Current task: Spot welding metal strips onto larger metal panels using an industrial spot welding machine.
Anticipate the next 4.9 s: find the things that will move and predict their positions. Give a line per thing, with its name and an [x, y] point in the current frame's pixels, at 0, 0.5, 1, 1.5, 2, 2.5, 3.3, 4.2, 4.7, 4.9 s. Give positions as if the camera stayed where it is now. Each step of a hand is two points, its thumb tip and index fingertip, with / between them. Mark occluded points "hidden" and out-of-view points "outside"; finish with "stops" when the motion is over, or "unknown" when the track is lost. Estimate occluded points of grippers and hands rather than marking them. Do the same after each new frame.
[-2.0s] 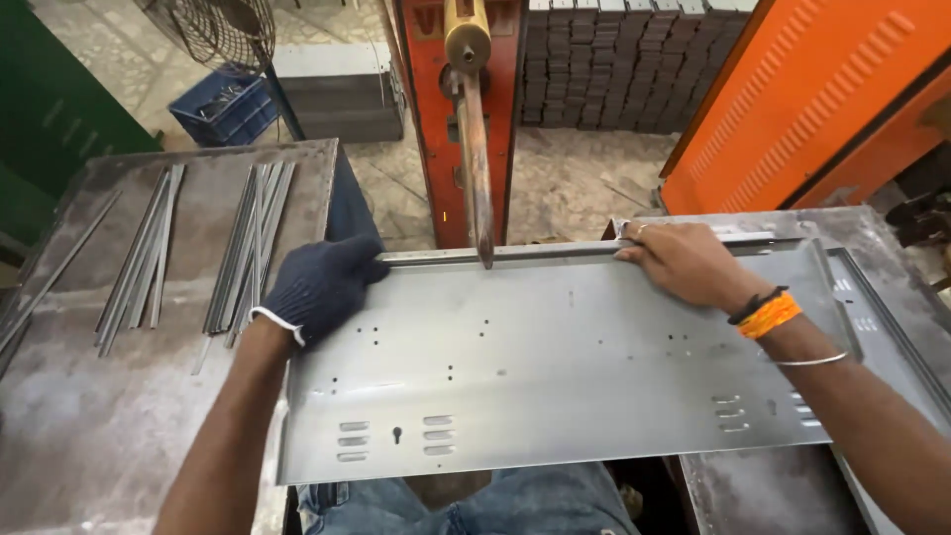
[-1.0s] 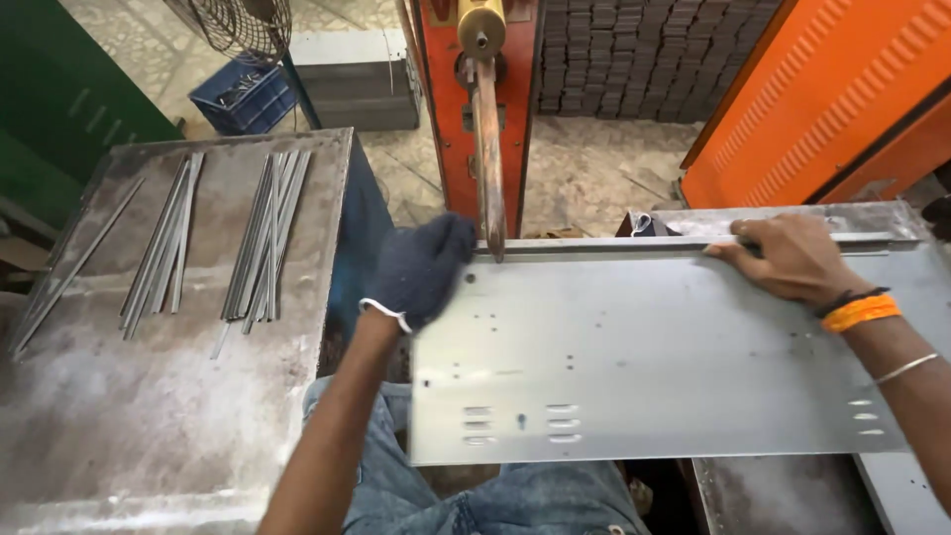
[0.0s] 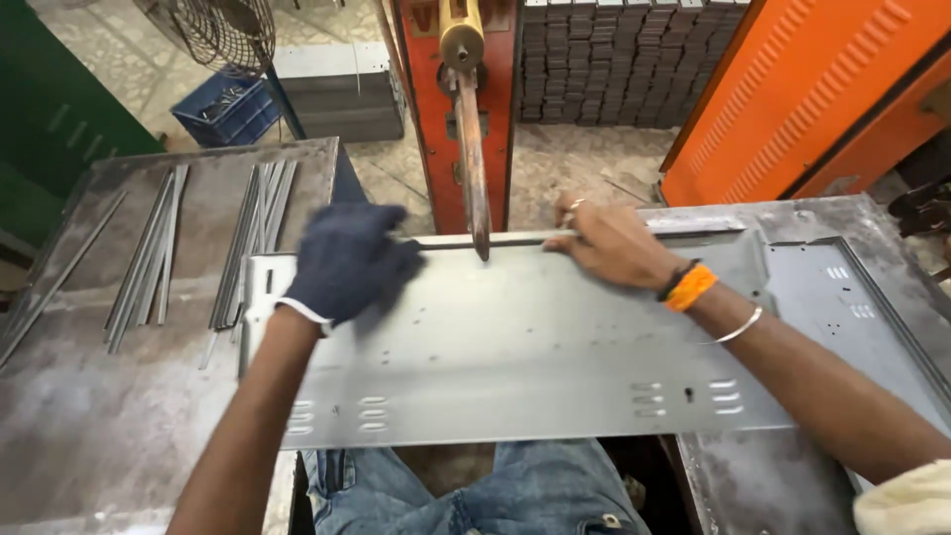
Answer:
grey vented metal panel: [513, 342] [421, 353] [388, 364] [385, 364] [296, 395] [309, 405] [466, 459] [473, 480] [302, 513] outside
long metal guide bar: [520, 238] [444, 245] [412, 251] [407, 251] [314, 279] [319, 295] [484, 367] [473, 391] [596, 345] [554, 372]
left hand: [409, 234]/[396, 210] [433, 258]/[410, 258] [409, 264]/[364, 273] [397, 269]/[353, 280] [318, 297]/[268, 313] [327, 309]/[277, 322] [492, 381]/[437, 385] [475, 422]/[440, 399] [236, 464]/[245, 453] outside
right hand: [545, 242]/[564, 221] [534, 251]/[546, 232] [530, 244]/[549, 244] [522, 244]/[536, 246] [545, 255]/[535, 250] [543, 265]/[538, 261] [556, 394]/[553, 350] [509, 410]/[519, 373] [621, 369]/[640, 354] [586, 377]/[597, 368]

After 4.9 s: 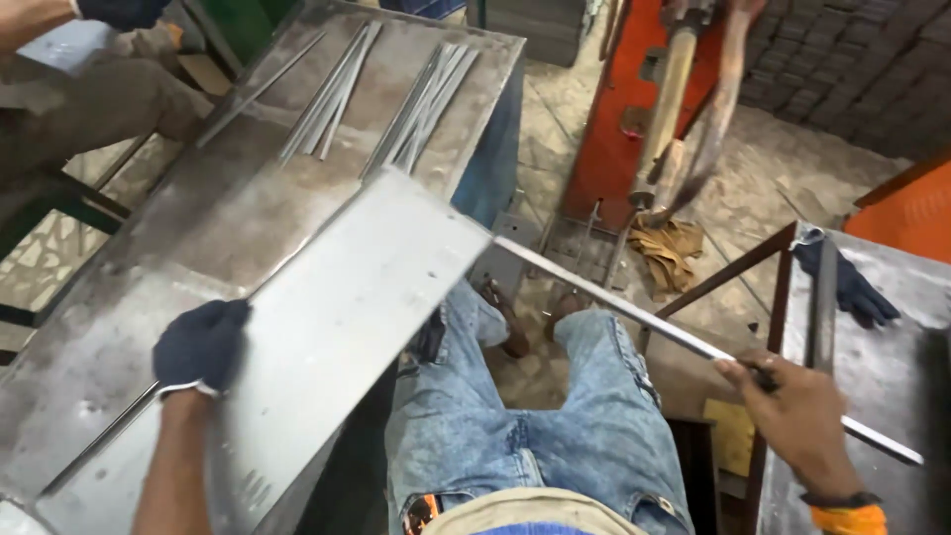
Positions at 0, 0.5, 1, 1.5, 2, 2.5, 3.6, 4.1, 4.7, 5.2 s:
grey vented metal panel: [290, 372] [312, 307] stops
grey vented metal panel: outside outside outside outside outside outside [831, 240] [811, 216] [778, 206] [710, 188]
long metal guide bar: [691, 342] [572, 325] [732, 390] outside outside outside outside outside [723, 180] [720, 117]
left hand: [248, 305]/[239, 307] [418, 297]/[424, 279] [721, 370]/[724, 368] [795, 412]/[792, 422] [837, 403]/[841, 407] [871, 304]/[863, 296] [700, 280]/[744, 258] [684, 281]/[713, 253] [677, 276]/[709, 246] [682, 275]/[707, 247]
right hand: [729, 361]/[741, 358] [603, 345]/[617, 346] [738, 418]/[753, 424] [934, 514]/[950, 510] outside outside outside outside [722, 182]/[750, 149] [723, 117]/[748, 117]

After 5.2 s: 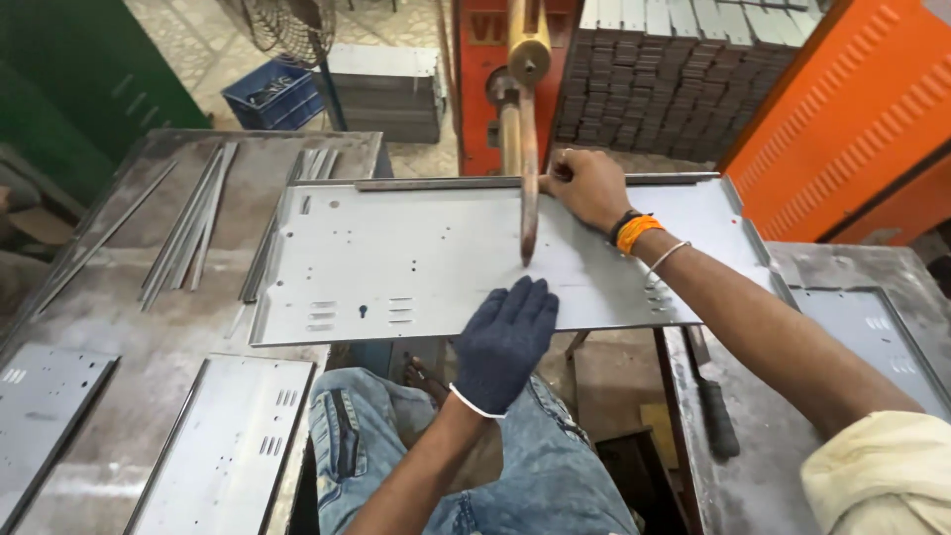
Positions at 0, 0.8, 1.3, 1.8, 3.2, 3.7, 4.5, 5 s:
grey vented metal panel: [505, 260] [505, 264] [517, 256] [516, 265] [512, 259] [510, 261] [517, 275] [550, 352]
long metal guide bar: [535, 181] [540, 178] [552, 192] [542, 196] [524, 181] [517, 181] [526, 184] [558, 242]
thin metal strip: hidden hidden [270, 219] [287, 321] [493, 183] [506, 187] [525, 190] [550, 248]
left hand: [535, 325]/[546, 296] [517, 342]/[527, 310] [270, 285]/[261, 283] [288, 389]/[288, 378] [310, 182]/[312, 186] [334, 186]/[339, 164] [352, 194]/[347, 190] [352, 252]/[348, 244]
right hand: [537, 182]/[557, 177] [530, 192]/[544, 185] [561, 209]/[574, 210] [542, 205]/[553, 203] [541, 186]/[541, 180] [540, 187]/[541, 185] [680, 190]/[691, 195] [708, 250]/[713, 247]

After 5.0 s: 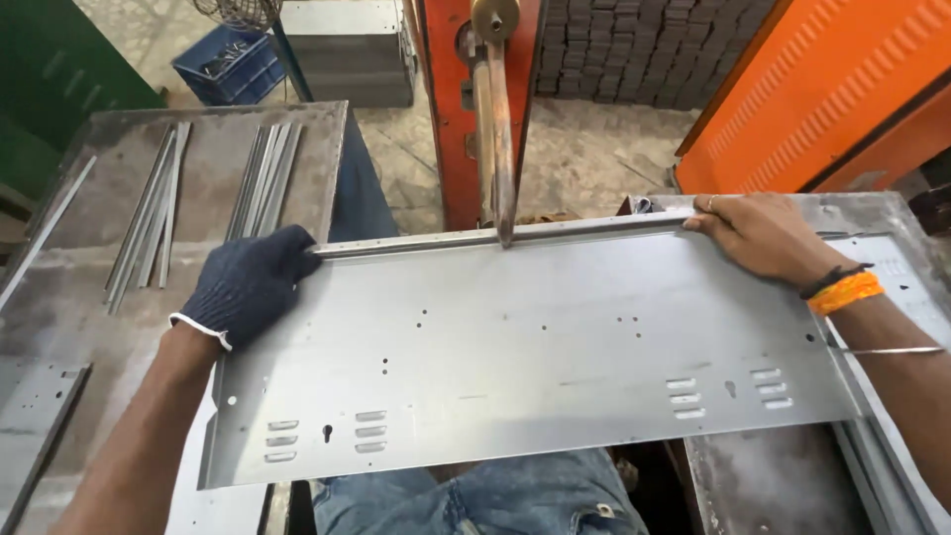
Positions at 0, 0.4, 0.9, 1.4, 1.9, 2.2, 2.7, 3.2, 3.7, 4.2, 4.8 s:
grey vented metal panel: [535, 349] [544, 351] [624, 343] [658, 335] [719, 345] [693, 324] [453, 356] [422, 353] [393, 369] [304, 391] [395, 494]
long metal guide bar: [535, 230] [549, 233] [613, 237] [643, 236] [706, 233] [693, 216] [456, 239] [434, 245] [398, 255] [321, 281] [410, 364]
thin metal strip: [528, 238] [541, 239] [605, 243] [636, 243] [699, 238] [686, 222] [449, 246] [427, 251] [395, 261] [314, 287] hidden
left hand: [313, 261]/[308, 253] [330, 259]/[322, 249] [418, 247]/[412, 242] [449, 245]/[443, 223] [455, 200]/[462, 168] [474, 222]/[477, 190] [283, 270]/[257, 262] [466, 253]/[448, 253] [449, 260]/[419, 264] [378, 277]/[348, 282] [464, 365]/[426, 371]
right hand: [694, 225]/[699, 220] [667, 229]/[687, 223] [674, 239]/[683, 238] [670, 242]/[704, 239] [731, 241]/[767, 230] [715, 226]/[745, 217] [588, 227]/[597, 223] [560, 235]/[570, 235] [548, 247]/[556, 240] [542, 247]/[558, 252] [554, 347]/[550, 316]

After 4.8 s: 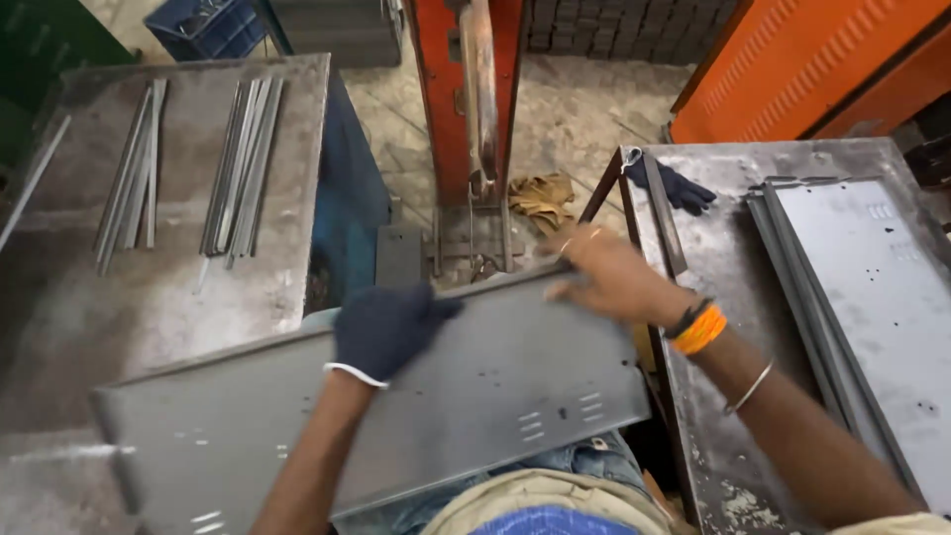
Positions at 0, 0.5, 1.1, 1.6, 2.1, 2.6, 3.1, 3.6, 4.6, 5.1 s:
grey vented metal panel: [379, 409] [440, 436] [288, 465] [182, 517] [183, 429] stops
stained grey vented metal panel: [877, 320] [877, 320] [877, 320] [877, 320] [877, 320] [877, 320] outside outside [473, 215] [386, 188]
long metal guide bar: [401, 305] [445, 339] [587, 282] [459, 321] [723, 358] [811, 362] outside [887, 326] [525, 159] [538, 120]
left hand: [456, 305]/[418, 312] [489, 361]/[470, 333] [228, 411]/[238, 392] [212, 399]/[200, 379] [668, 335]/[671, 323] [673, 345]/[677, 347] [707, 318]/[706, 307] [695, 351]/[696, 318] [545, 294]/[549, 262] [241, 258]/[231, 260]
right hand: [548, 287]/[545, 256] [540, 340]/[535, 300] [674, 298]/[695, 288] [545, 357]/[554, 344] [721, 359]/[724, 349] [777, 333]/[806, 324] [921, 288]/outside outside/[937, 228] [524, 161]/[523, 138] [538, 120]/[558, 132]

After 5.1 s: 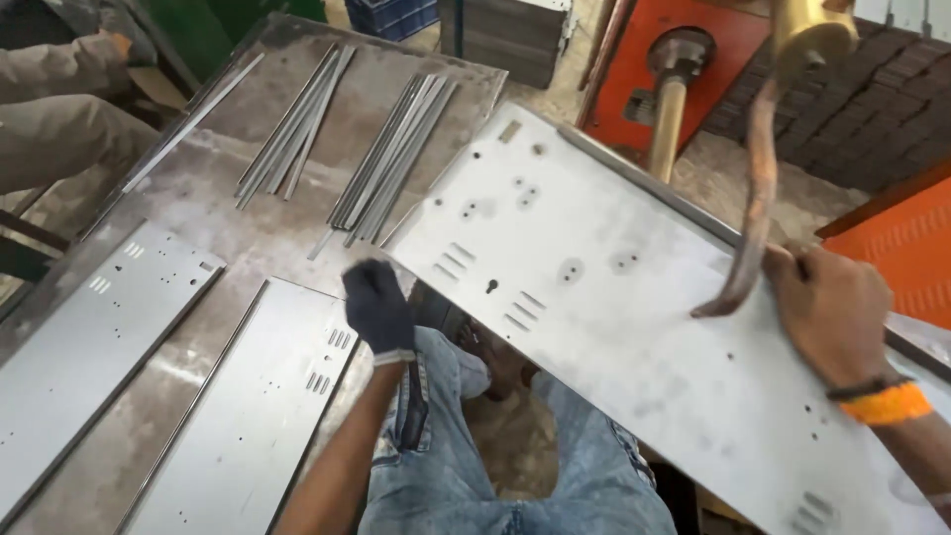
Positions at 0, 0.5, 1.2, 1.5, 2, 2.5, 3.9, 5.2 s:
stained grey vented metal panel: [669, 327] [647, 315] [670, 318] [687, 357] [687, 355] [709, 362] [695, 359] [769, 450]
long metal guide bar: [765, 253] [745, 254] [759, 256] [744, 253] [727, 239] [740, 241] [743, 243] [832, 329]
thin metal strip: hidden hidden [394, 192] [340, 129] [527, 276] [719, 260] [729, 250] [817, 333]
left hand: [396, 268]/[385, 266] [385, 260]/[385, 262] [349, 256]/[354, 260] [269, 291]/[275, 282] [307, 285]/[321, 262] [557, 233]/[533, 228] [508, 198]/[508, 192] [572, 255]/[576, 243]
right hand: [769, 255]/[782, 272] [779, 271]/[783, 271] [769, 257]/[787, 274] [754, 258]/[750, 251] [734, 232]/[746, 244] [742, 241]/[734, 231] [885, 293]/[884, 271] [875, 358]/[900, 368]

